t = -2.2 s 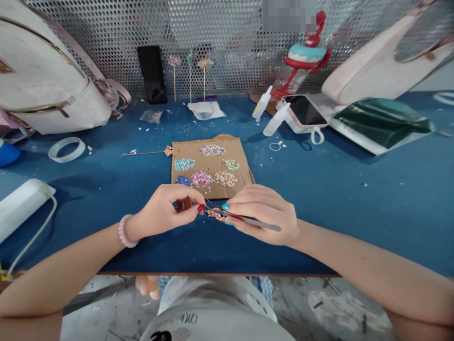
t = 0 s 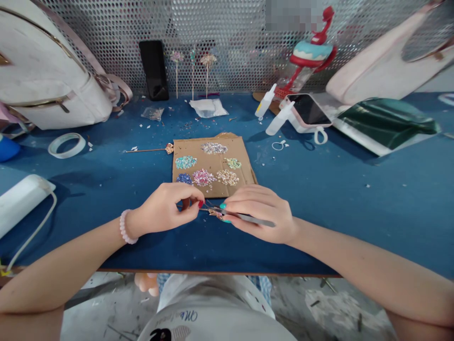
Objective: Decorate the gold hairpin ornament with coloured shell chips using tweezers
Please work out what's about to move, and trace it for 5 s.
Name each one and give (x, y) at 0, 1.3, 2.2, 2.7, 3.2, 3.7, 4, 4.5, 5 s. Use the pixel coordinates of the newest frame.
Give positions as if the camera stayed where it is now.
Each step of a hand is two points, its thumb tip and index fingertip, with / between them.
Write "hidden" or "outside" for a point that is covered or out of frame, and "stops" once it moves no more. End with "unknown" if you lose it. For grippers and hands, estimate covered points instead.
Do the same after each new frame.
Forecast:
metal tweezers: (242, 216) (242, 217) (243, 218) (244, 218) (248, 217) (248, 216) (247, 214) (247, 208) (246, 206)
left hand: (197, 203)/(201, 206) (197, 203)/(201, 207) (197, 203)/(201, 209) (204, 206)/(203, 211) (200, 205)/(208, 214) (201, 210)/(205, 216) stops

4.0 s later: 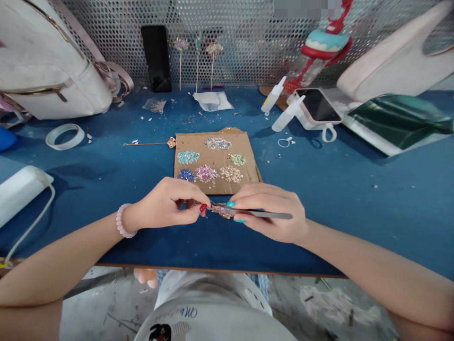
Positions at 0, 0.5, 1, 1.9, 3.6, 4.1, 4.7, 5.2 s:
metal tweezers: (253, 212) (253, 206) (252, 204) (252, 204) hidden hidden (276, 235) (260, 222)
left hand: (201, 206)/(209, 213) (204, 206)/(213, 213) (204, 208)/(211, 213) (204, 209)/(210, 214) (204, 198)/(207, 208) (200, 198)/(211, 205) (210, 218)/(222, 219) (210, 217)/(217, 222)
right hand: (235, 216)/(233, 215) (238, 211)/(234, 210) (235, 210)/(233, 211) (235, 212)/(233, 210) outside/(313, 340) unknown

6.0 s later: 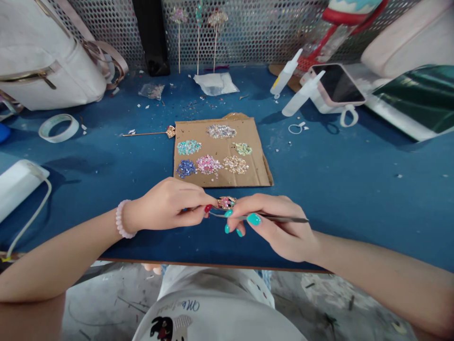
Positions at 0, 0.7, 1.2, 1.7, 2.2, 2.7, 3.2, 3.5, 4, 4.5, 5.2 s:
metal tweezers: (261, 217) (258, 216) (258, 216) (262, 217) (262, 217) (261, 217) (260, 218) (260, 218) (258, 224) (248, 221) (242, 223)
left hand: (206, 207)/(218, 211) (204, 207)/(215, 216) (202, 204)/(213, 210) (207, 203)/(211, 209) (207, 202)/(212, 207) (205, 202)/(206, 209) (203, 202)/(203, 208) (201, 201)/(203, 207) (196, 198)/(199, 206) (195, 207)/(185, 214) (196, 203)/(203, 214)
right hand: (246, 218)/(231, 223) (244, 218)/(229, 223) (244, 217)/(228, 221) (249, 219)/(232, 222) (251, 220)/(232, 222) (247, 218)/(231, 222) (249, 219)/(231, 223) (247, 220)/(231, 223) (244, 225)/(230, 230) (239, 220)/(224, 225) (237, 221)/(222, 226)

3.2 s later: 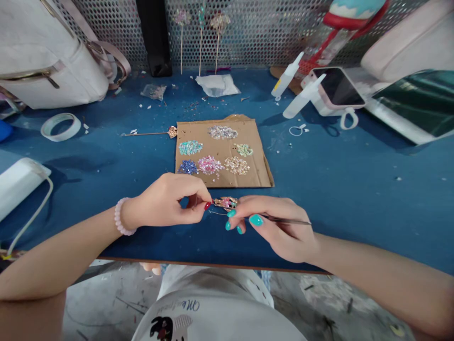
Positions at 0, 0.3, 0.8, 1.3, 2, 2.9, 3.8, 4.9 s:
metal tweezers: (262, 218) (262, 218) (260, 224) (250, 221) (244, 223) (239, 217) (239, 225) (241, 227)
left hand: (205, 202)/(205, 208) (203, 200)/(205, 206) (198, 198)/(201, 205) (197, 206)/(187, 213) (198, 203)/(205, 214) (195, 199)/(205, 208) (205, 200)/(209, 206) (199, 196)/(195, 208)
right hand: (251, 219)/(233, 222) (249, 220)/(233, 223) (246, 224)/(232, 230) (241, 220)/(226, 225) (239, 221)/(224, 225) (240, 223)/(224, 226) (241, 226)/(225, 230) (242, 228)/(226, 231)

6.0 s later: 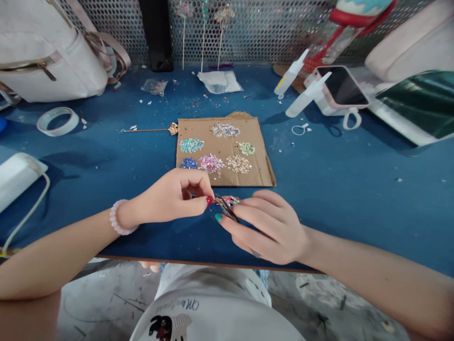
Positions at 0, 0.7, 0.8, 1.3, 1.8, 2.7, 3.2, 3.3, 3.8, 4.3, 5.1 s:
metal tweezers: (235, 220) (236, 217) (236, 217) (234, 215) (235, 215) (244, 222) (260, 220) (272, 214) (282, 141) (272, 144) (265, 149)
left hand: (208, 202)/(206, 205) (209, 200)/(211, 199) (209, 199)/(210, 198) (206, 199)/(203, 199) (205, 186)/(201, 190) (209, 193)/(217, 201) (210, 198)/(210, 205) (209, 196)/(207, 204) (206, 194)/(203, 193) stops
right hand: (232, 223)/(222, 222) (235, 223)/(222, 217) (233, 222)/(222, 216) (233, 223)/(218, 214) (235, 221)/(219, 214) (241, 224)/(224, 221) (262, 223)/(234, 222) (271, 210)/(243, 211) (263, 139)/(264, 141) (256, 150)/(253, 150) (252, 154)/(248, 158)

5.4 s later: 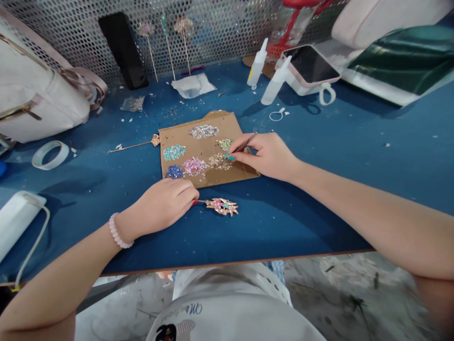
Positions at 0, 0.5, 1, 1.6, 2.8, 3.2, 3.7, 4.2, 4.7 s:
gold hairpin with shell-decorated ornament: (219, 206) (219, 206) (219, 206) (219, 206) (219, 206) (218, 203) (213, 187) (206, 176) (203, 176)
metal tweezers: (240, 146) (240, 147) (239, 150) (239, 151) (238, 154) (242, 151) (247, 164) (246, 167) (248, 164)
left hand: (196, 199)/(194, 201) (196, 199)/(194, 202) (197, 199)/(194, 202) (197, 199)/(194, 202) (196, 200)/(194, 202) (194, 197)/(192, 200) (186, 188)/(186, 191) (182, 182)/(184, 184) (180, 179)/(182, 180)
right hand: (229, 153)/(228, 156) (230, 154)/(228, 157) (230, 155)/(226, 159) (230, 157)/(226, 161) (227, 159)/(224, 163) (230, 156)/(227, 160) (229, 168)/(226, 175) (229, 171)/(227, 178) (232, 168)/(229, 174)

